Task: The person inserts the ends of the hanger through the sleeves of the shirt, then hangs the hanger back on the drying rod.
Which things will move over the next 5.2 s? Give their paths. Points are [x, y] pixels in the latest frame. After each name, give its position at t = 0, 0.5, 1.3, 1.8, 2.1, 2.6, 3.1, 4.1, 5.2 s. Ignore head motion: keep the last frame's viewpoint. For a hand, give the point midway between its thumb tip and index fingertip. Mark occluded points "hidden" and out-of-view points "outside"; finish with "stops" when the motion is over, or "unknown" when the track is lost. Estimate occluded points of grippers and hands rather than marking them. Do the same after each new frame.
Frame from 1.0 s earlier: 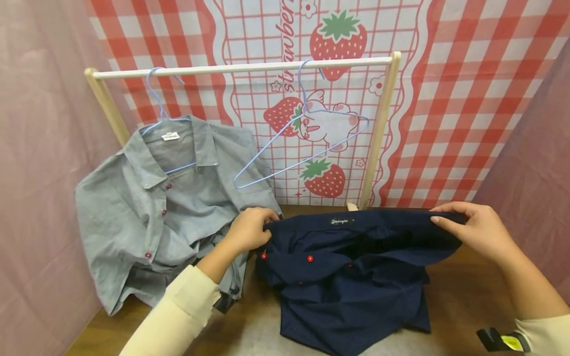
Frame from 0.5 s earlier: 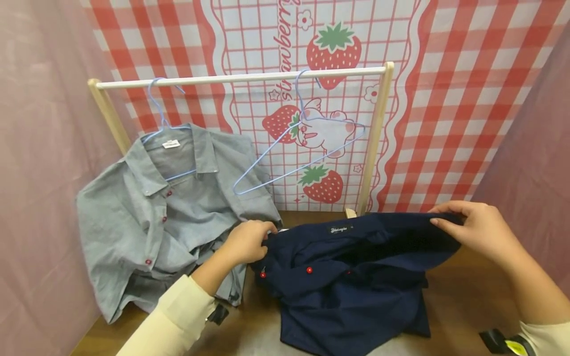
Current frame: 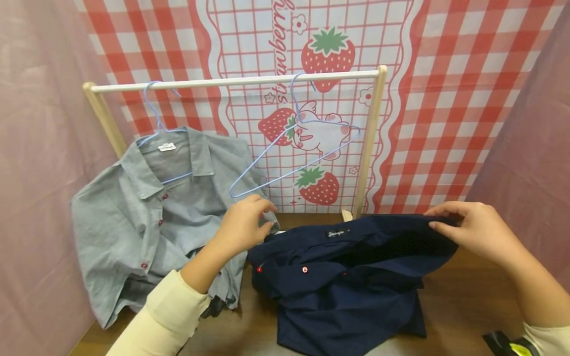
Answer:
light blue wire hanger: [298, 136] [298, 136] [300, 137] [299, 128] [297, 119] [283, 145] [275, 178] [326, 227] [342, 219]
left hand: [279, 217] [268, 166] [267, 161] [263, 156] [261, 152] [239, 170] [220, 193] [277, 241] [302, 241]
right hand: [432, 222] [430, 220] [428, 225] [427, 227] [425, 228] [425, 228] [426, 228] [416, 224] [375, 237]

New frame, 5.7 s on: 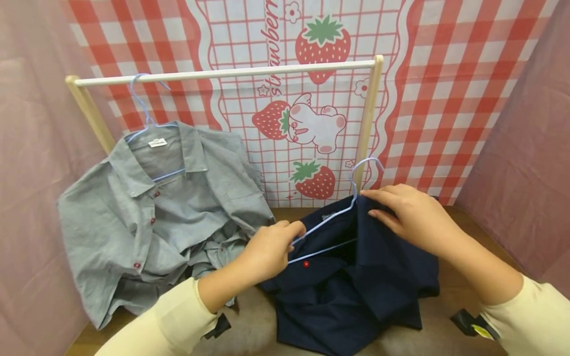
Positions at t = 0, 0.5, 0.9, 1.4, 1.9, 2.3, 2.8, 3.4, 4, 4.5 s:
light blue wire hanger: [351, 217] [358, 219] [358, 221] [366, 220] [365, 219] [359, 220] [363, 210] [360, 204] [355, 210] [346, 213]
left hand: [303, 240] [303, 241] [300, 244] [276, 237] [261, 233] [266, 226] [321, 274] [326, 255] [299, 213] [294, 211]
right hand: [371, 205] [374, 210] [378, 212] [384, 211] [384, 212] [379, 214] [382, 205] [382, 200] [378, 205] [374, 211]

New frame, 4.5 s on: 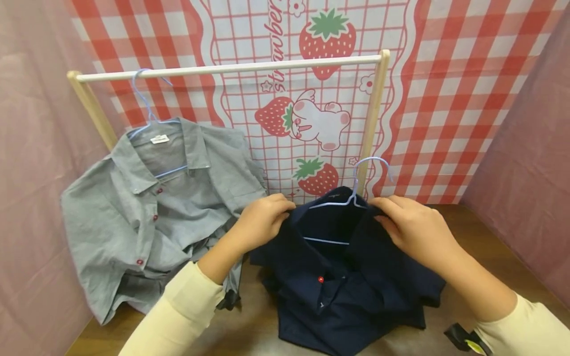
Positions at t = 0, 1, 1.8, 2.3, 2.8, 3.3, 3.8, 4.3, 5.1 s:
navy blue shirt with red buttons: [346, 269] [346, 272] [347, 278] [347, 279] [346, 280] [346, 279] [345, 281] [347, 275] [342, 261]
light blue wire hanger: [350, 212] [343, 209] [343, 224] [342, 228] [331, 232] [334, 230] [331, 232] [332, 219] [309, 194]
left hand: [297, 210] [294, 221] [296, 220] [296, 221] [294, 223] [296, 223] [295, 225] [282, 226] [257, 206]
right hand: [378, 210] [398, 211] [375, 217] [370, 230] [370, 240] [375, 236] [380, 237] [387, 224] [421, 204]

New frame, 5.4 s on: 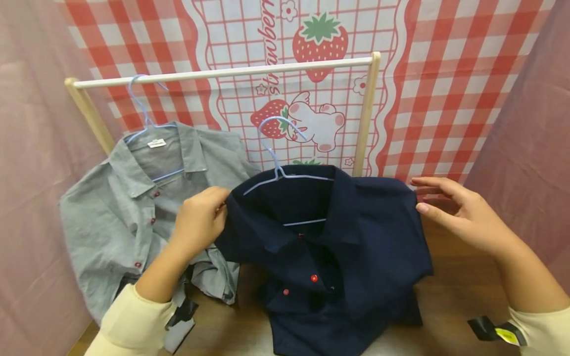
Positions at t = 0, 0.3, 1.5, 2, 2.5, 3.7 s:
navy blue shirt with red buttons: [330, 256] [315, 254] [271, 228] [266, 224] [267, 217] hidden
light blue wire hanger: [282, 189] [265, 185] [216, 140] [215, 133] [225, 120] hidden
left hand: [231, 204] [213, 200] [165, 165] [162, 156] [174, 137] unknown
right hand: [419, 197] [414, 198] [390, 184] [376, 171] [366, 159] unknown

